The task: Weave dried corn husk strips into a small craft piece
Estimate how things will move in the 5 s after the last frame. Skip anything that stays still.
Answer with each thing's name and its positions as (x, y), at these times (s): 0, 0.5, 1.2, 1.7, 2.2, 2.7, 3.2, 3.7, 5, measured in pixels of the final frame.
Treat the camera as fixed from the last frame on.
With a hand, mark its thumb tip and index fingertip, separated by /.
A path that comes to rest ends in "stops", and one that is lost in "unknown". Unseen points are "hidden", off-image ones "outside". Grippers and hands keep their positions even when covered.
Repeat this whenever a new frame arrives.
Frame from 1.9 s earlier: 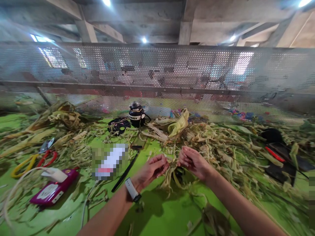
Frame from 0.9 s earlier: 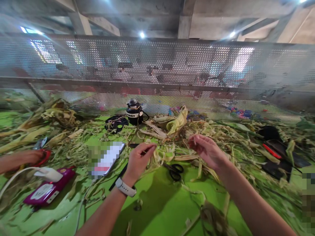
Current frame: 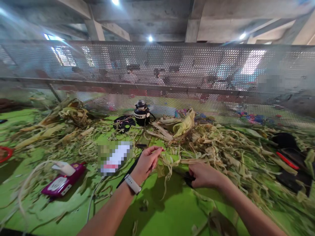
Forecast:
woven corn husk piece: (167, 162) (169, 167) (168, 170) (168, 172) (170, 172) (171, 170) (172, 169) (170, 166) (169, 166)
black-handled scissors: (188, 176) (193, 168) (189, 168) (190, 170) (188, 172) (189, 181) (186, 172) (180, 171) (186, 159)
left hand: (162, 149)/(163, 153) (165, 150)/(165, 154) (168, 154)/(168, 157) (169, 156)/(169, 160) (171, 159)/(170, 161) (167, 152)/(168, 157) (166, 151)/(167, 155) (163, 150)/(163, 152) (152, 141)/(152, 140)
right hand: (197, 183)/(194, 179) (198, 176)/(200, 169) (190, 178)/(194, 170) (191, 180)/(197, 170) (189, 183)/(193, 174) (191, 190)/(195, 185) (189, 176)/(195, 179) (184, 175)/(188, 179) (184, 160)/(191, 162)

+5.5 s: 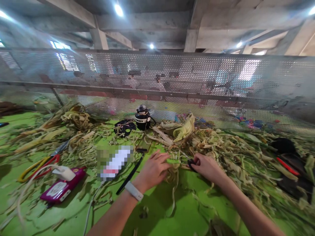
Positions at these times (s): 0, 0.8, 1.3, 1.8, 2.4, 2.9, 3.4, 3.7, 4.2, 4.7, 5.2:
woven corn husk piece: (172, 172) (169, 177) (178, 176) (179, 185) (179, 173) (171, 164) (179, 171) (178, 171) (179, 170) (177, 165) (177, 167)
black-handled scissors: (190, 163) (187, 172) (187, 172) (187, 172) (187, 172) (187, 172) (187, 172) (187, 172) hidden hidden hidden
left hand: (167, 168)/(174, 164) (172, 161)/(168, 162) (167, 176)/(173, 161) (181, 190)/(179, 198) (179, 177)/(179, 180) (169, 158)/(169, 158) (177, 168)/(175, 168) (178, 177)/(178, 173) (178, 167)/(176, 164) (171, 162)/(169, 156) (175, 165)/(173, 159)
right hand: (189, 164)/(195, 166) (171, 176)/(171, 179) (187, 164)/(189, 165) (185, 168)/(184, 163) (199, 149)/(198, 147) (187, 197)/(188, 195) (183, 159)/(183, 170) (183, 159)/(190, 173) (183, 163)/(184, 170) (180, 170)/(177, 172) (182, 167)/(182, 173)

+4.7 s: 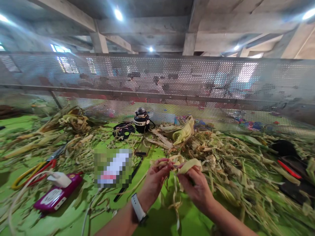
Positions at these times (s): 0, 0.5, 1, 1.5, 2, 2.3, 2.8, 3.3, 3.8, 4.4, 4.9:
woven corn husk piece: (176, 169) (177, 171) (176, 173) (176, 173) (176, 172) (176, 171) (173, 173) (173, 175) (174, 175) (173, 175) (175, 177)
left hand: (171, 166)/(168, 160) (175, 170)/(172, 163) (176, 170)/(174, 177) (179, 173)/(176, 175) (178, 170)/(176, 172) (175, 170)/(175, 170) (173, 169)/(170, 173) (175, 173)/(173, 172) (173, 170)/(174, 165) (174, 170)/(174, 167) (178, 180)/(177, 178)
right hand: (179, 175)/(176, 177) (181, 172)/(182, 178) (180, 178)/(175, 180) (182, 173)/(180, 179) (181, 173)/(180, 180) (180, 168)/(179, 170) (175, 183)/(172, 182) (179, 185)/(173, 186) (177, 175)/(178, 178) (176, 184)/(173, 184) (181, 173)/(180, 175)

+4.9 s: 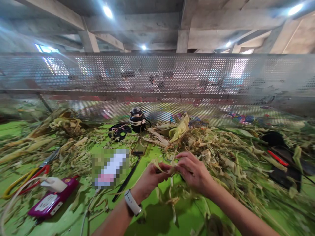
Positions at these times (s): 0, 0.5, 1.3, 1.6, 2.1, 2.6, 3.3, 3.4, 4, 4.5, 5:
woven corn husk piece: (172, 172) (174, 174) (173, 172) (178, 196) (172, 178) (177, 173) (174, 170) (172, 172) (164, 171) (166, 174) (170, 171)
left hand: (175, 175)/(174, 173) (173, 172)/(174, 172) (169, 175)/(169, 177) (175, 191)/(172, 194) (178, 185)/(175, 181) (171, 165)/(168, 165) (169, 168)/(171, 168) (168, 168)/(170, 167) (158, 155)/(156, 159) (164, 161)/(165, 166) (167, 164)/(167, 166)
right hand: (177, 168)/(176, 170) (176, 165)/(177, 170) (180, 168)/(175, 168) (175, 184)/(172, 185) (174, 174)/(176, 178) (180, 163)/(179, 165) (175, 163)/(176, 168) (172, 166)/(172, 170) (173, 169)/(177, 170) (170, 185)/(162, 177) (175, 165)/(178, 170)

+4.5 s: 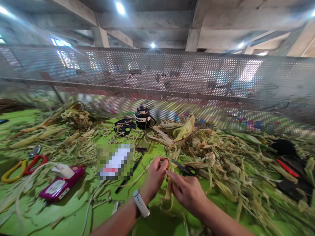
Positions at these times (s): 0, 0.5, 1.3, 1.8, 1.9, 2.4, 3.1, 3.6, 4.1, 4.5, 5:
woven corn husk piece: (169, 173) (173, 170) (170, 167) (176, 171) stops
left hand: (168, 160)/(168, 164) (171, 162)/(171, 165) (164, 155)/(161, 160) (174, 165)/(171, 170) (174, 165)/(172, 170) (176, 166)/(172, 170) (175, 165)/(172, 170) (175, 167)/(174, 170) (178, 169)/(175, 166) (177, 170)/(173, 166) (175, 169)/(173, 165)
right hand: (172, 184)/(165, 175) (179, 164)/(181, 170) (181, 166)/(186, 166) (179, 164)/(180, 171) (177, 165)/(178, 172) (178, 167)/(179, 156) (178, 166)/(178, 172) (179, 172)/(181, 180) (183, 171)/(184, 179) (180, 169)/(181, 177) (177, 168)/(178, 175)

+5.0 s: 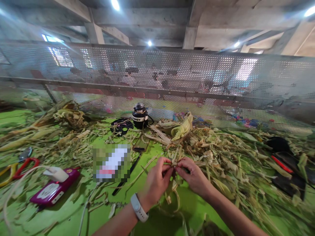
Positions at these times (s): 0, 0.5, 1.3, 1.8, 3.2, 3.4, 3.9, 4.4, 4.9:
woven corn husk piece: (174, 170) (173, 170) (175, 171) (175, 171) (183, 182) (187, 191) (173, 174) (174, 172) (175, 171)
left hand: (174, 169)/(171, 165) (175, 166)/(170, 166) (172, 172)/(175, 173) (173, 173)/(176, 173) (188, 185)/(191, 194) (192, 193)/(195, 205) (171, 161)/(171, 163) (175, 163)/(173, 169) (173, 164)/(170, 170)
right hand: (176, 168)/(176, 174) (177, 166)/(177, 169) (179, 166)/(181, 162) (179, 168)/(181, 159) (185, 156)/(185, 150) (187, 154)/(187, 146) (178, 170)/(178, 168) (180, 164)/(179, 165) (186, 159)/(182, 160)

